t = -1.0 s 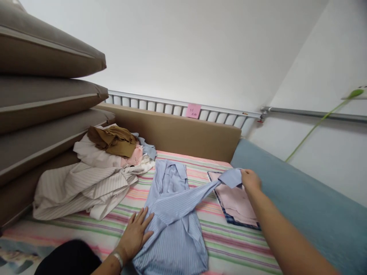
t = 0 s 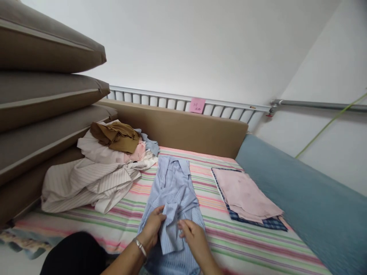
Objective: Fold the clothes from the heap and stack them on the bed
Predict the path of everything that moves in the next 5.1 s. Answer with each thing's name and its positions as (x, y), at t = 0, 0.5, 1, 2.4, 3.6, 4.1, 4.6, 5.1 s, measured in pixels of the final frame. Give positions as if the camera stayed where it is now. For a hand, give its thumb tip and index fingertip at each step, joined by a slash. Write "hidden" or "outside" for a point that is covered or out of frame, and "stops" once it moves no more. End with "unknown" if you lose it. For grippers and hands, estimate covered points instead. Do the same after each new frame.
light blue striped shirt: (173, 210) (174, 209) (176, 208) (171, 197) (175, 192) (178, 203) (174, 200) (173, 215)
left hand: (169, 216)/(169, 207) (176, 213)/(177, 209) (171, 210)/(175, 197) (159, 228)/(163, 222) unknown
right hand: (181, 220)/(176, 225) (184, 204)/(183, 201) (189, 207)/(186, 209) (188, 163)/(184, 160) (173, 163)/(175, 155) (172, 163)/(173, 159) (172, 156)/(174, 157) (172, 228)/(170, 233)

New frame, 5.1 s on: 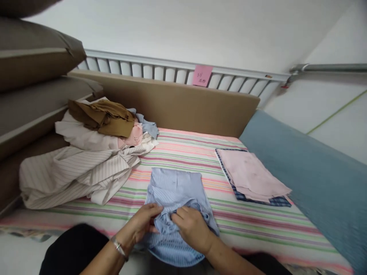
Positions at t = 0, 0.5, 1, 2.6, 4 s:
light blue striped shirt: (178, 205) (180, 214) (180, 216) (189, 170) (175, 214)
left hand: (165, 205)/(162, 210) (155, 219)/(153, 212) (146, 217)/(151, 223) (179, 137)/(175, 136) (141, 187)/(140, 185)
right hand: (178, 218)/(176, 223) (178, 246)/(176, 248) (177, 256)/(176, 255) (206, 143)/(204, 139) (205, 192)/(204, 188)

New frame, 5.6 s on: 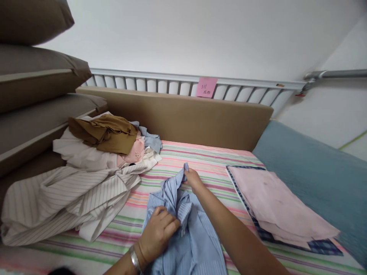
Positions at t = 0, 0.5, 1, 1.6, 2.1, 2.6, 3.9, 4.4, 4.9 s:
light blue striped shirt: (186, 233) (187, 237) (183, 247) (182, 246) (182, 251) (181, 259) (180, 254) (180, 212) (239, 222)
left hand: (175, 224)/(180, 225) (173, 225)/(182, 224) (176, 190)/(177, 192) (175, 186)/(175, 189) (158, 186)/(157, 183) (152, 209)/(149, 215) (159, 206)/(151, 210) unknown
right hand: (181, 167)/(180, 172) (188, 172)/(184, 178) unknown

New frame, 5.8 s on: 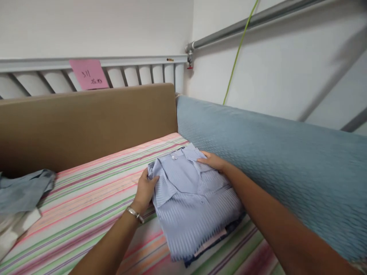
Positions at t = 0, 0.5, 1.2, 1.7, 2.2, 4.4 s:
light blue striped shirt: (192, 197) (191, 196) (195, 194) (193, 195) (195, 198) (205, 194)
left hand: (161, 175)/(156, 166) (153, 174)/(151, 181) (158, 174)/(160, 176) (166, 173)/(165, 171) (154, 174)/(150, 180) (190, 238)/(193, 240)
right hand: (198, 159)/(195, 154) (199, 187)/(198, 174) (212, 221)/(199, 221) (214, 206)/(208, 191) (199, 190)/(198, 175) (256, 185)/(251, 181)

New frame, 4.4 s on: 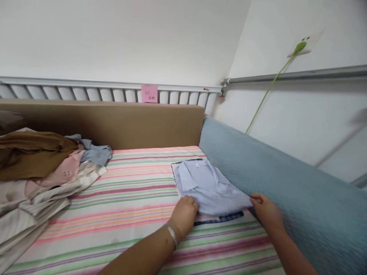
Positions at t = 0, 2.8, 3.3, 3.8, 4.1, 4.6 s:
olive brown drawstring blouse: (33, 153) (47, 158) (138, 214) (84, 245) (100, 245) (109, 249)
left hand: (194, 208)/(195, 211) (21, 153)/(30, 154) unknown

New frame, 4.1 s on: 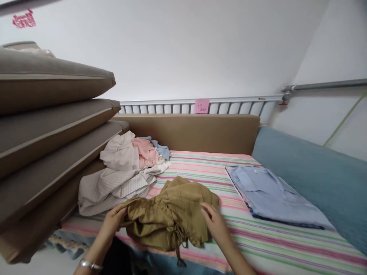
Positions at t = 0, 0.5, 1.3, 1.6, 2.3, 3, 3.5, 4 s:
olive brown drawstring blouse: (172, 214) (172, 217) (161, 214) (160, 215) (166, 212) (179, 207) (191, 182) (190, 131)
left hand: (129, 205)/(131, 203) (124, 217)/(126, 205) (126, 222)/(125, 224) (126, 225)/(128, 223) (132, 227)/(132, 231) (132, 189)/(132, 191) unknown
right hand: (204, 208)/(200, 203) (209, 221)/(200, 209) (192, 179)/(187, 178) (192, 192)/(191, 191) (204, 190)/(204, 191) unknown

